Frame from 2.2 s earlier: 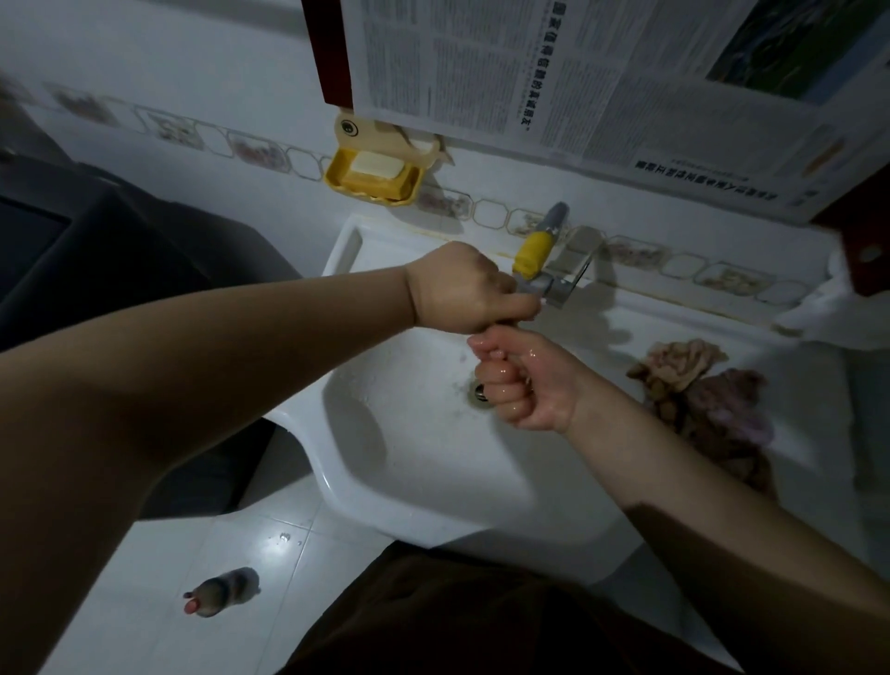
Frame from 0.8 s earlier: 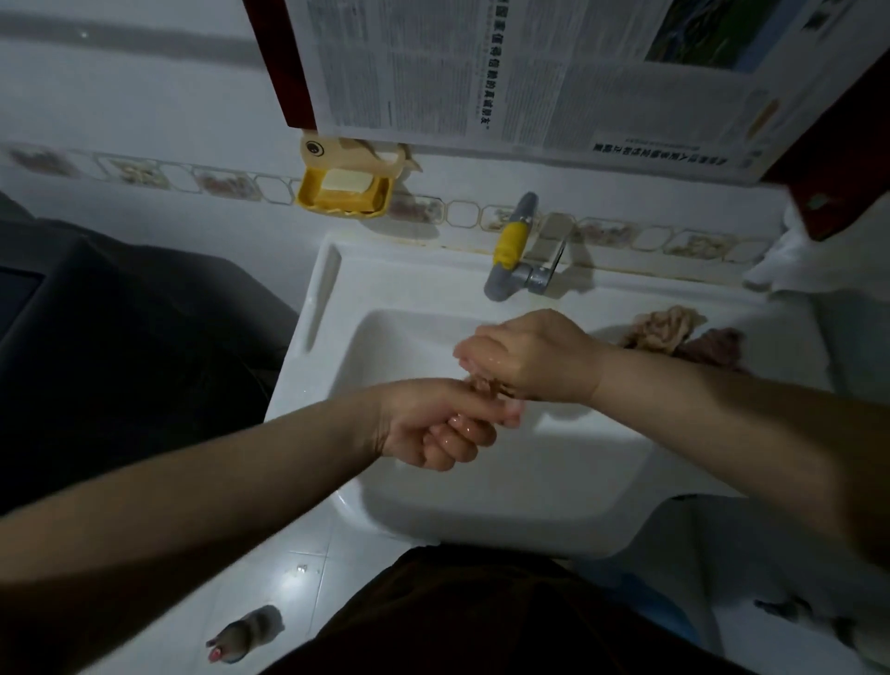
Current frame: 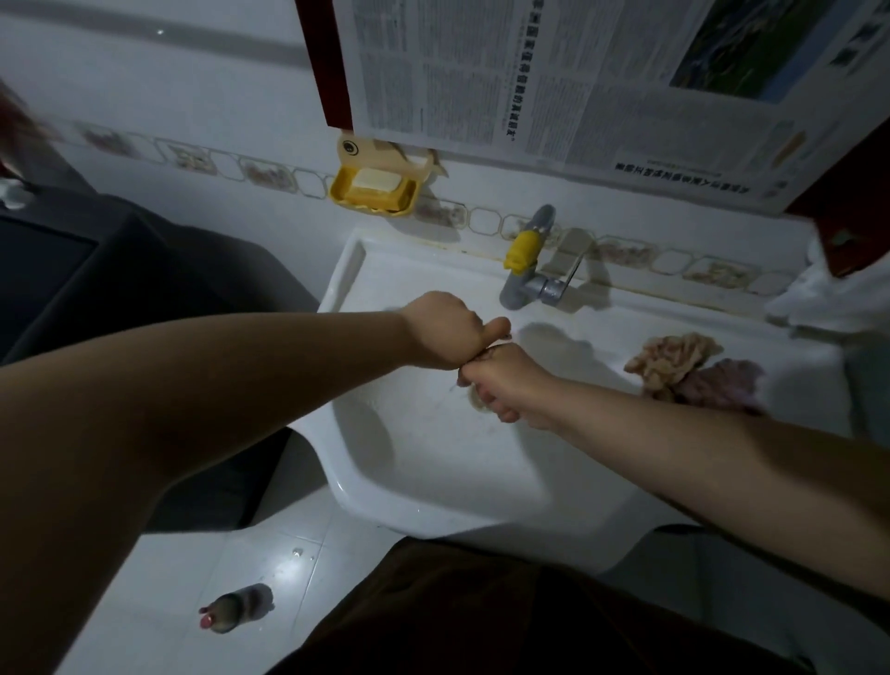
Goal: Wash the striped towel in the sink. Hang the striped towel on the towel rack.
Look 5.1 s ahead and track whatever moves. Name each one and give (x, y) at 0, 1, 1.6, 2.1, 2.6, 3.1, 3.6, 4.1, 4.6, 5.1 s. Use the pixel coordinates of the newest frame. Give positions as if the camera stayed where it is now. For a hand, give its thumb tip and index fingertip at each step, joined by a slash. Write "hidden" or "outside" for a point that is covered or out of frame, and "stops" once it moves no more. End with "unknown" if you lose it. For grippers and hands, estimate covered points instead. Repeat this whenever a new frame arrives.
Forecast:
peach striped towel: (470, 362) (485, 349) (428, 356) (214, 270) (68, 187) (117, 198) outside outside outside outside
left hand: (485, 341)/(505, 314) (481, 353)/(469, 324) (401, 318)/(404, 351) (202, 172)/(213, 183) outside outside/(34, 142) outside outside outside outside
right hand: (467, 383)/(472, 380) (480, 359)/(490, 355) (439, 302)/(446, 312) (185, 191)/(214, 199) (155, 221)/(174, 216) (188, 165)/(206, 165) outside outside outside outside

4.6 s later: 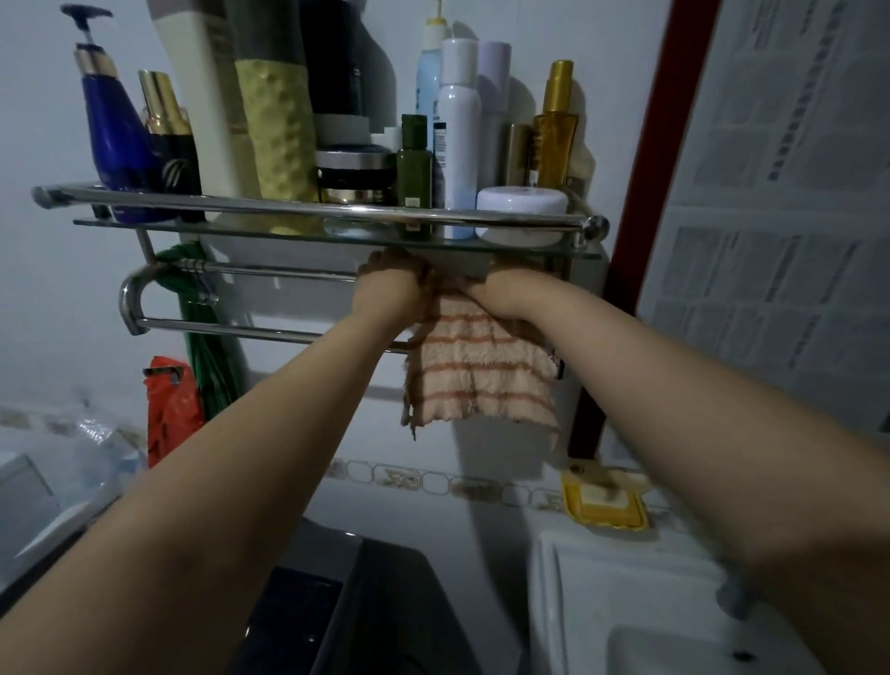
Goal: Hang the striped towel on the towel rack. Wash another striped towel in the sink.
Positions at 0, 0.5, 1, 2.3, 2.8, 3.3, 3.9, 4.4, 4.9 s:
peach striped towel: (476, 351) (473, 309) (456, 333) (454, 333) (447, 342) (474, 339) (502, 351) hidden hidden
left hand: (436, 270)/(425, 275) (460, 324)/(453, 363) (433, 314)/(417, 324) (379, 286)/(395, 261) (385, 283)/(393, 266) (441, 285)/(427, 285) (642, 453)/(648, 436) outside outside
right hand: (449, 277)/(461, 280) (441, 342)/(456, 337) (473, 313)/(490, 308) (506, 280)/(503, 274) (529, 280)/(524, 272) (525, 311)/(516, 288) (661, 435)/(647, 405) outside outside

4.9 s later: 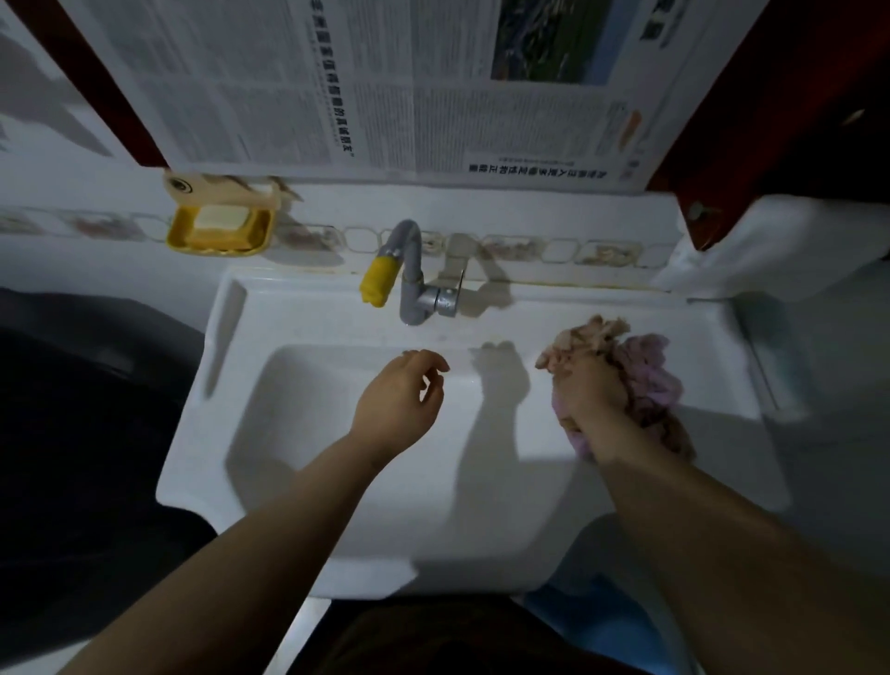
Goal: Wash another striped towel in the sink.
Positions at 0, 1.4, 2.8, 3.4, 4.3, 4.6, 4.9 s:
peach striped towel: (584, 345) (387, 361) (378, 362) (380, 415) (388, 363) (393, 376) (389, 386)
left hand: (437, 377)/(445, 366) (365, 333)/(401, 329) (356, 334)/(369, 351) (351, 306)/(381, 332) (358, 336)/(383, 349) (373, 316)/(397, 335) (379, 311)/(400, 362)
right hand: (568, 371)/(569, 366) (459, 284)/(454, 294) (378, 302)/(373, 316) (347, 304)/(361, 340) (393, 296)/(390, 307) (369, 297)/(382, 325) (379, 307)/(393, 325)

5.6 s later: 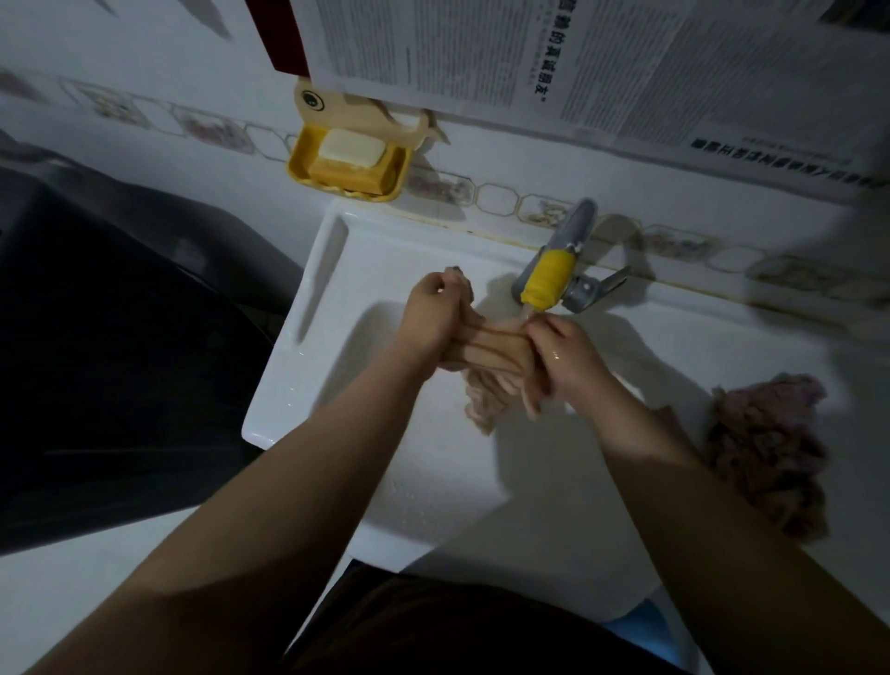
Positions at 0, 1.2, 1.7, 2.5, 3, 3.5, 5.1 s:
peach striped towel: (494, 362) (494, 373) (506, 338) (499, 381) (508, 379) (496, 381) (500, 348)
left hand: (454, 274)/(468, 296) (525, 307)/(517, 336) (478, 266)/(494, 303) (501, 297)/(514, 312) (509, 298)/(530, 317) (482, 302)/(504, 316) (477, 299)/(480, 327)
right hand: (520, 316)/(509, 335) (528, 294)/(520, 303) (519, 291)/(514, 315) unknown

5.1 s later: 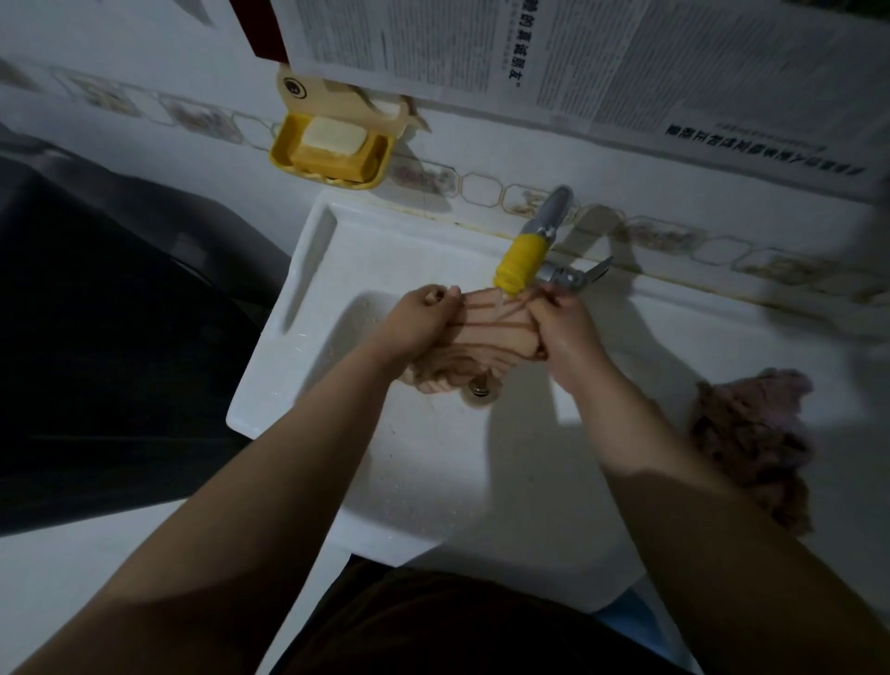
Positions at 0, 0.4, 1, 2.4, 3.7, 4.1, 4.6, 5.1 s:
peach striped towel: (480, 337) (479, 388) (473, 392) (484, 369) (470, 342) (488, 335) (485, 385) (476, 385)
left hand: (458, 287)/(460, 316) (487, 293)/(478, 300) (476, 287)/(491, 308) (489, 283)/(498, 301) (420, 339)/(436, 349) (448, 319)/(480, 360) (476, 303)/(492, 324) (465, 299)/(474, 311)
right hand: (516, 285)/(507, 295) (472, 270)/(463, 306) (469, 271)/(466, 309) (498, 264)/(494, 292) (508, 309)/(508, 306) (503, 275)/(496, 296) (471, 280)/(469, 319) (472, 289)/(467, 317)

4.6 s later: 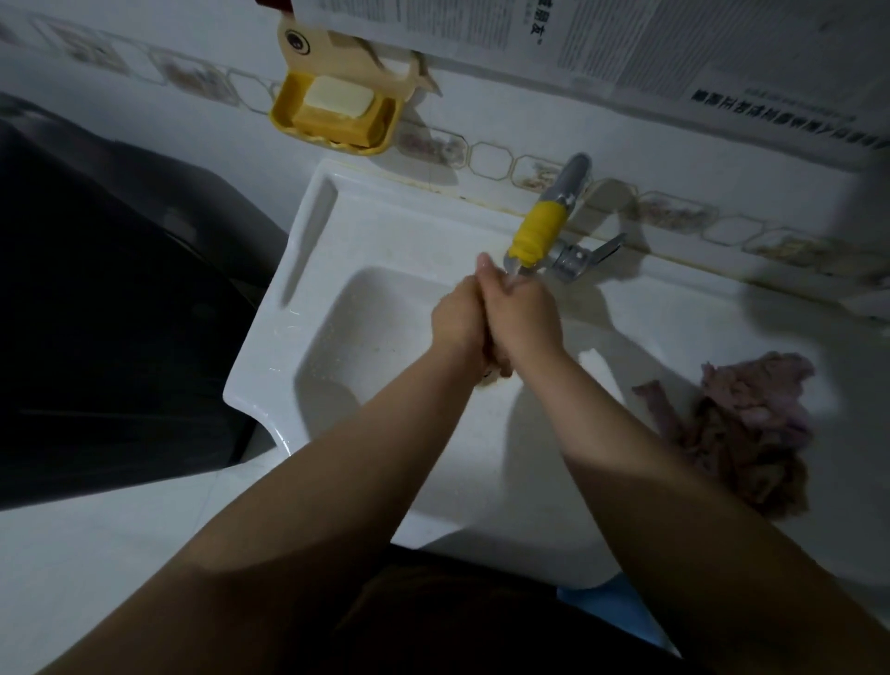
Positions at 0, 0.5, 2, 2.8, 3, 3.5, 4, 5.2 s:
peach striped towel: (492, 362) (482, 362) (493, 354) (468, 312) (469, 321) (479, 319) (472, 348) (471, 322)
left hand: (484, 279)/(501, 300) (473, 275)/(483, 287) (490, 272)/(505, 286) (436, 268)/(441, 283) (455, 246)/(435, 267) (456, 297)/(441, 316) (475, 262)/(480, 277) (452, 297)/(429, 312)
right hand: (482, 253)/(478, 295) (482, 264)/(475, 293) (500, 257)/(489, 285) (486, 311)/(488, 318) (477, 326)/(484, 339) (511, 280)/(511, 288) (475, 257)/(469, 292) (502, 316)/(507, 333)

